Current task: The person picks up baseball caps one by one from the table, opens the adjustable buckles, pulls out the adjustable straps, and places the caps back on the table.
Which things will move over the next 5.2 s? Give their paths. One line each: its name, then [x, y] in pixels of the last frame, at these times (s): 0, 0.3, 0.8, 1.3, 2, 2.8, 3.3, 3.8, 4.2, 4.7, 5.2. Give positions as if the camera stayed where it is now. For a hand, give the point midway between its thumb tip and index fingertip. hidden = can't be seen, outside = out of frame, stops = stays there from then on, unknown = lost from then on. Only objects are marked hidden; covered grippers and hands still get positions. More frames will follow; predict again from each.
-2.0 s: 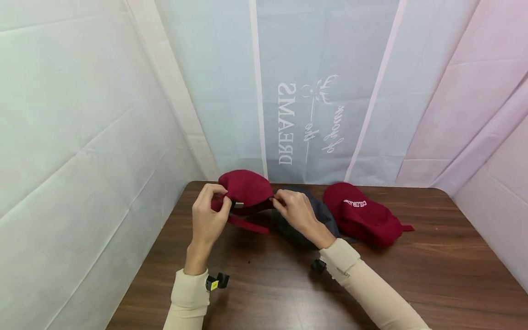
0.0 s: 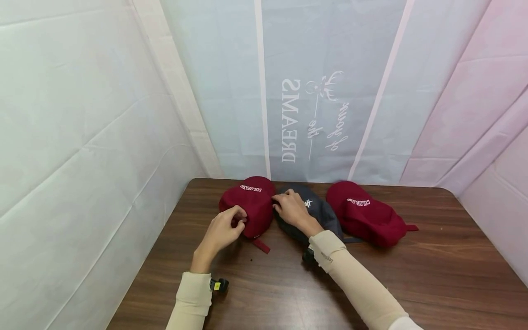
left hand: [247, 222] [249, 222] [257, 222] [276, 223] [301, 227] [318, 235] [312, 237] [311, 229] [310, 223] [307, 217] [310, 224]
right hand: [277, 202] [276, 204] [279, 207] [293, 209] [331, 217] [341, 228] [339, 228] [337, 226] [337, 220] [336, 212] [338, 205]

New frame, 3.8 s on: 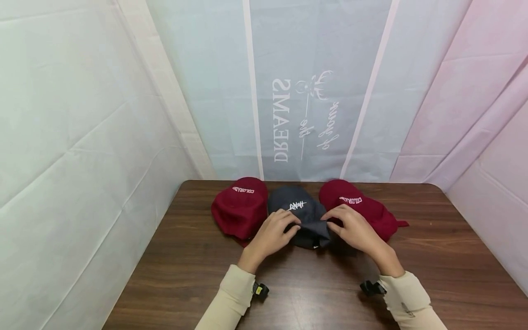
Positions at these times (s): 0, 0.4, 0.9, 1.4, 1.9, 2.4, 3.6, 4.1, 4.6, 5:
dark gray baseball cap: [302, 216] [303, 218] [304, 218] [306, 217] [306, 216] [306, 214] [306, 206] [305, 203] [308, 204] [310, 219]
left hand: [304, 228] [303, 222] [300, 216] [303, 223] [310, 232] [306, 228] [299, 215] [299, 215] stops
right hand: [330, 225] [330, 218] [328, 211] [331, 203] [331, 201] [333, 206] [321, 222] [327, 218] [334, 214] [337, 213]

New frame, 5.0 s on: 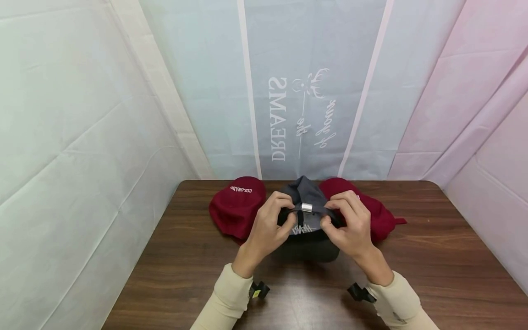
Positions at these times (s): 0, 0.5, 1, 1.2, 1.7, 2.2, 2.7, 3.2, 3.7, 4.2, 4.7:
dark gray baseball cap: [306, 218] [305, 231] [306, 242] [307, 245] [308, 252] [308, 262] [308, 261] [309, 258] stops
left hand: [297, 210] [296, 207] [304, 210] [310, 212] [309, 212] [308, 214] [307, 217] [300, 212] [306, 217] [306, 215] [310, 217]
right hand: [333, 211] [330, 210] [326, 207] [322, 207] [317, 211] [311, 216] [314, 216] [315, 214] stops

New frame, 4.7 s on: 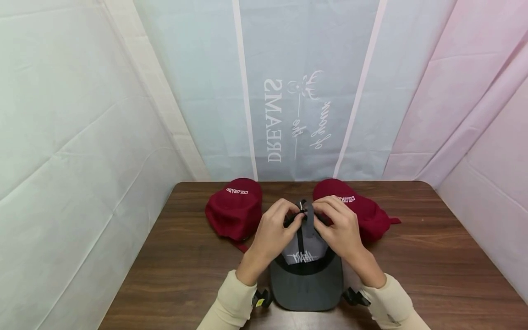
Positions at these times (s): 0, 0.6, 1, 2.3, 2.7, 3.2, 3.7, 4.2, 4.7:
dark gray baseball cap: [305, 255] [305, 258] [304, 259] [301, 262] [300, 262] [300, 262] [300, 265] stops
left hand: [306, 217] [302, 217] [299, 218] [287, 215] [283, 214] [296, 212] stops

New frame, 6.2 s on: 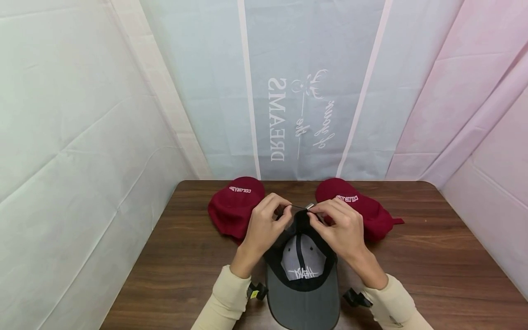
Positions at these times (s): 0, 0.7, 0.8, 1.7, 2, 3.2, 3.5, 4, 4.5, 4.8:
dark gray baseball cap: [302, 270] [302, 270] [302, 270] [301, 267] [301, 266] [301, 266] [301, 266] [301, 267] [297, 265] [293, 260]
left hand: [294, 208] [286, 205] [286, 205] [292, 215] [297, 224] [299, 218] [301, 223] [295, 218] [286, 211] [281, 208]

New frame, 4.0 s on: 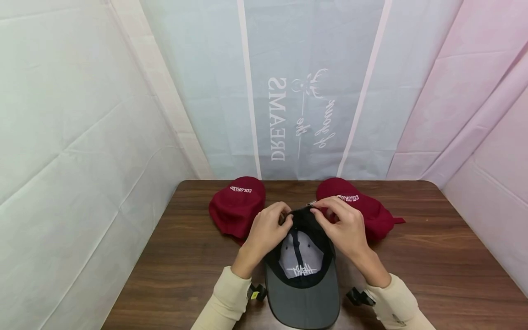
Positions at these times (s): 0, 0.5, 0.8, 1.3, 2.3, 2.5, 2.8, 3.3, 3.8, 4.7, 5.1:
dark gray baseball cap: [301, 267] [297, 265] [294, 260] [288, 252] [285, 250] [285, 250] [288, 245] [292, 238] [293, 228] [292, 207] [290, 197]
left hand: [295, 217] [286, 211] [281, 207] [271, 202] [267, 200] [267, 200] [266, 199] [263, 198] [261, 197] stops
right hand: [318, 210] [317, 213] [318, 215] [318, 222] [317, 243] [317, 243] [318, 238] [322, 227] [323, 218] [328, 203] [328, 198]

